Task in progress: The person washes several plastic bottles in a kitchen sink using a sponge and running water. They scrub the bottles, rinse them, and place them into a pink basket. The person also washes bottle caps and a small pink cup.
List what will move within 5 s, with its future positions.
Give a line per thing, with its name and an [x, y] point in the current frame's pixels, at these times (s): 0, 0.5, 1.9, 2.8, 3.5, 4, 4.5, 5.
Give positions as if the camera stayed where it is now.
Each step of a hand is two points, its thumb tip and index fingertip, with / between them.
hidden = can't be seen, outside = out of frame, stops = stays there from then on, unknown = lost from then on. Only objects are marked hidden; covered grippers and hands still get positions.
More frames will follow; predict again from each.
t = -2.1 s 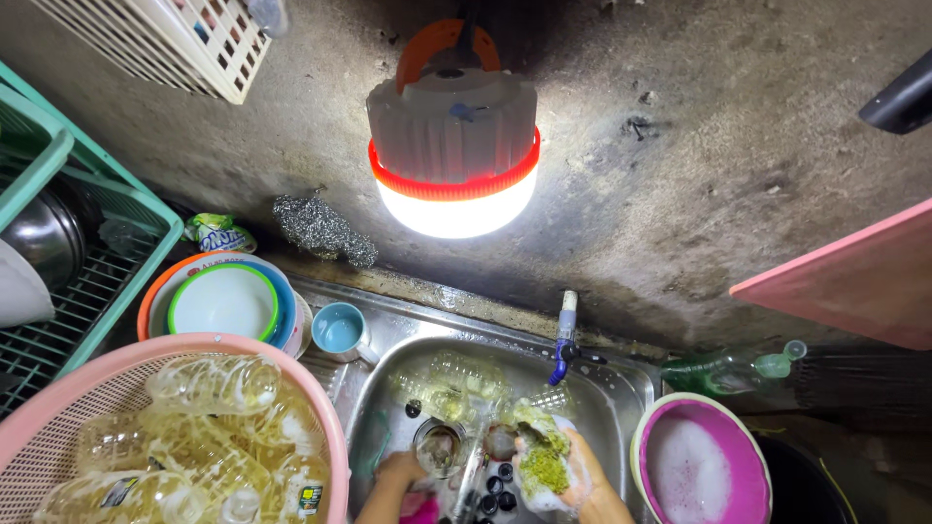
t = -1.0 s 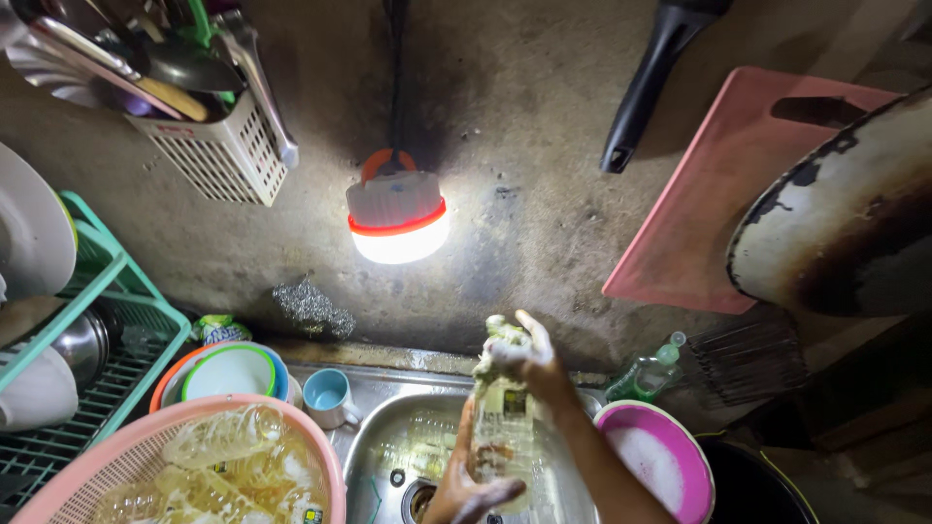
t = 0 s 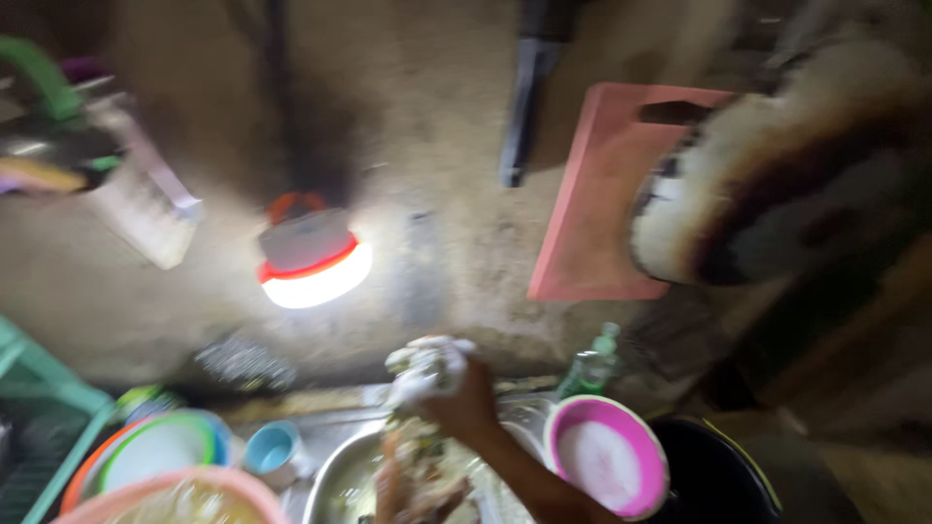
yellow-green soapy sponge: [422, 373] [414, 375] [418, 414] [408, 465] [380, 483] [387, 461] [440, 440] [453, 468]
clear plastic bottle: [419, 458] [404, 456] [396, 497] [393, 514] [304, 456] outside outside outside
clear plastic bottle: hidden hidden hidden hidden hidden hidden [416, 475] [385, 523]
left hand: [449, 465]/[447, 426] [432, 447]/[435, 419] [390, 457]/[428, 441] [394, 463]/[413, 453] [321, 487]/[288, 465] outside [399, 467]/[395, 453] [421, 488]/[422, 467]
right hand: [409, 393]/[416, 352] [402, 392]/[419, 347] [395, 464]/[399, 419] [421, 504]/[396, 489] [384, 511]/[365, 486] [385, 430]/[361, 444] [440, 404]/[423, 424] [464, 442]/[445, 451]

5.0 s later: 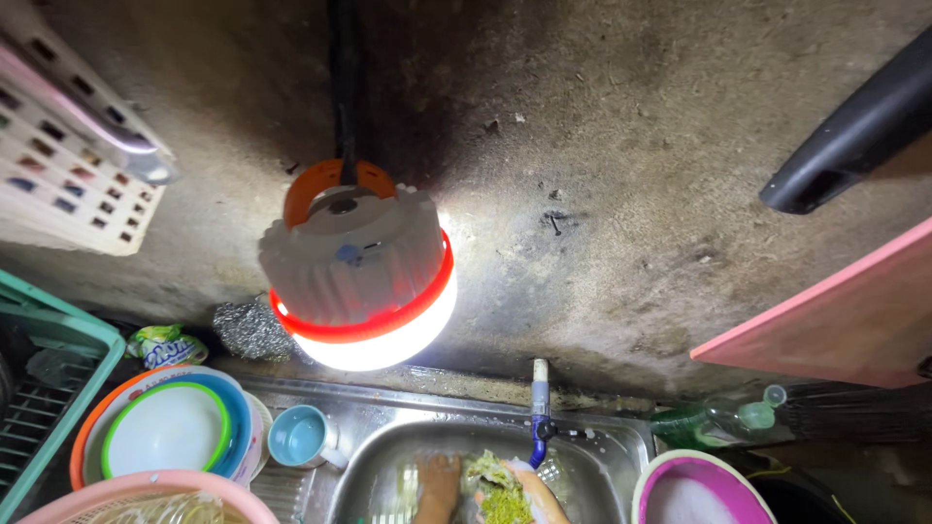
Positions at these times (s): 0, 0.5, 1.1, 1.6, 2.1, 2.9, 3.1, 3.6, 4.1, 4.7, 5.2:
yellow-green soapy sponge: [499, 491] [507, 489] [457, 461] [489, 444] [505, 468] outside [485, 513] [499, 505] [542, 454] outside outside
clear plastic bottle: [408, 492] [424, 507] outside outside outside [444, 510] outside outside outside [459, 508] [474, 504]
left hand: [453, 473]/[457, 445] [456, 481]/[445, 445] outside/[448, 479] outside/[474, 500] outside/[480, 508] outside/[452, 495] outside outside outside outside/[466, 504] outside/[448, 493]
right hand: [518, 464]/[491, 463] [513, 460]/[495, 453] [461, 473]/[451, 445] [478, 453]/[483, 420] [503, 460]/[494, 439] outside outside/[483, 499] outside/[488, 481] [537, 456]/[528, 427] outside outside/[493, 519]

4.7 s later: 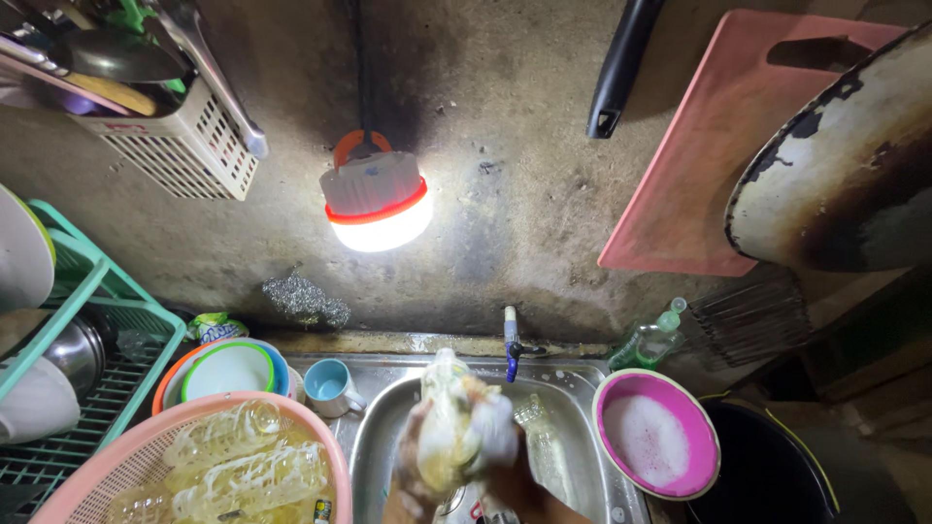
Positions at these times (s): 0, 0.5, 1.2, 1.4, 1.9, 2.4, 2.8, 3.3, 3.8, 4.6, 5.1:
yellow-green soapy sponge: [463, 437] [460, 430] [386, 469] [347, 476] [352, 390] [483, 327] [499, 296] [499, 261] [505, 286] [502, 436] [532, 495]
clear plastic bottle: [446, 415] [455, 407] [342, 427] [254, 464] outside stops
clear plastic bottle: hidden hidden hidden hidden hidden hidden hidden hidden [498, 493] [500, 504] outside
left hand: [433, 417]/[449, 402] [445, 419]/[435, 393] [346, 431]/[301, 415] [265, 467]/[185, 477] [241, 446]/[163, 422] [436, 372]/[398, 313] [443, 349]/[424, 284] [450, 313]/[428, 251] [464, 325]/[445, 269] [488, 466]/[474, 458] [507, 493]/[496, 495]
right hand: [477, 430]/[463, 407] [473, 418]/[464, 395] [372, 484]/[380, 439] [330, 475]/[325, 469] [333, 447]/[303, 368] [445, 368]/[444, 287] [462, 327]/[459, 265] [465, 283]/[470, 226] [473, 314]/[479, 294] [510, 440]/[504, 429] [537, 483]/[524, 475]

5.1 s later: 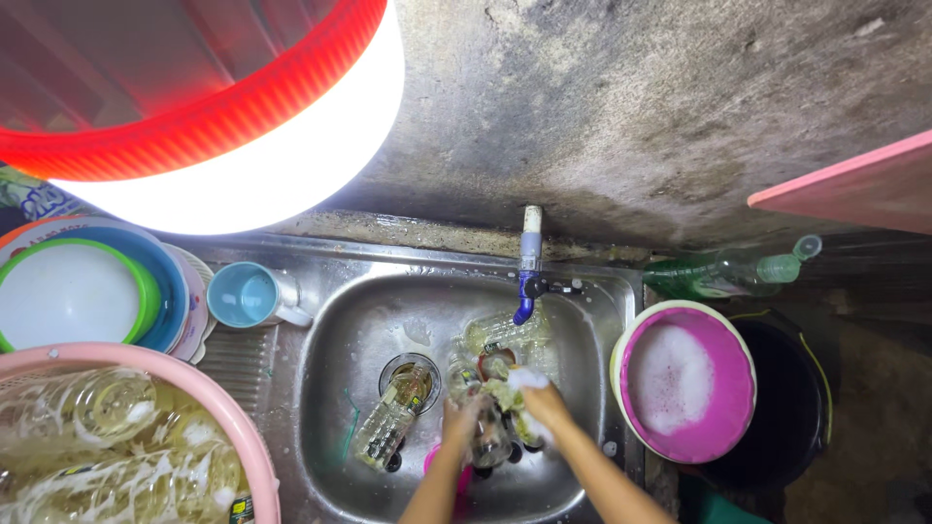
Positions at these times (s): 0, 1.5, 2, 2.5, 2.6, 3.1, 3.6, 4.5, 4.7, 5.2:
yellow-green soapy sponge: [515, 399] [502, 352] [503, 346] [480, 394] [496, 368] [498, 353] [453, 479] [430, 440] [499, 399] [534, 356]
clear plastic bottle: [481, 419] [477, 473] [477, 466] [466, 451] [463, 468] [477, 454] [443, 407] [32, 488] outside outside
left hand: [488, 399]/[474, 388] [505, 502]/[501, 446] [509, 478]/[486, 413] [443, 424]/[484, 441] [448, 446]/[499, 467] [487, 454]/[470, 401] [417, 414]/[461, 418] outside [156, 513]/outside [419, 394]/[405, 354]
right hand: [523, 388]/[509, 374] [504, 342]/[505, 303] [511, 341]/[512, 302] [460, 393]/[484, 336] [479, 361]/[477, 323] [498, 348]/[485, 343] [455, 487]/[438, 450] [434, 430]/[418, 406] [500, 395]/[484, 368] [540, 343]/[530, 324]

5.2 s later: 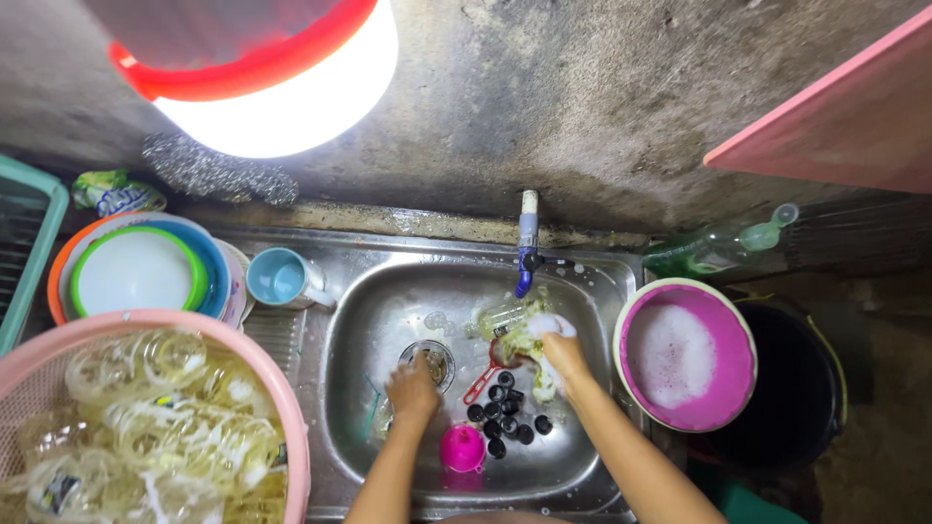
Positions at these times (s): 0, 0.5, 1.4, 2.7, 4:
yellow-green soapy sponge: [536, 345] [462, 386] [509, 343] [447, 428] [476, 390]
clear plastic bottle: [396, 405] [448, 348] [490, 439] [445, 390] [107, 458]
left hand: [429, 386]/[416, 348] [451, 363]/[443, 351] [511, 449]/[483, 393] [441, 354]/[479, 365] [174, 475]/[5, 470]
right hand: [541, 333]/[531, 316] [468, 367]/[463, 350] [506, 337]/[507, 303] [450, 467]/[434, 432] [472, 367]/[457, 356]

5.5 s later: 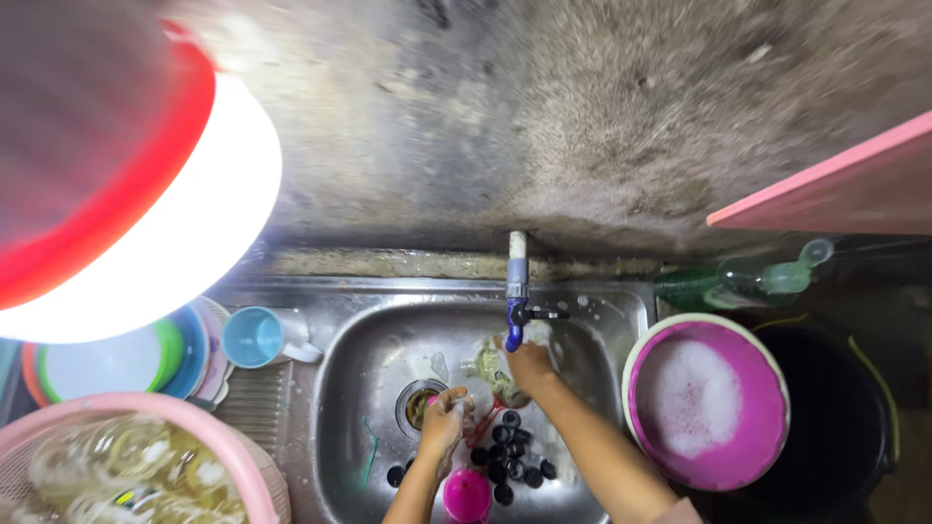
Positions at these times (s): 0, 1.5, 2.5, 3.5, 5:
yellow-green soapy sponge: [507, 364] [501, 399] [486, 445] [430, 509] [517, 446]
clear plastic bottle: [521, 344] [473, 502] outside [402, 429] [377, 426]
clear plastic bottle: [521, 471] [521, 471] [521, 471] [521, 471] [494, 424]
left hand: [467, 403]/[468, 390] outside/[458, 454] [470, 504]/[468, 462] [404, 440]/[408, 413] [496, 432]/[486, 410]
right hand: [515, 357]/[492, 331] [490, 396]/[485, 381] [475, 423]/[474, 419] [424, 518]/[443, 468] [510, 446]/[521, 429]

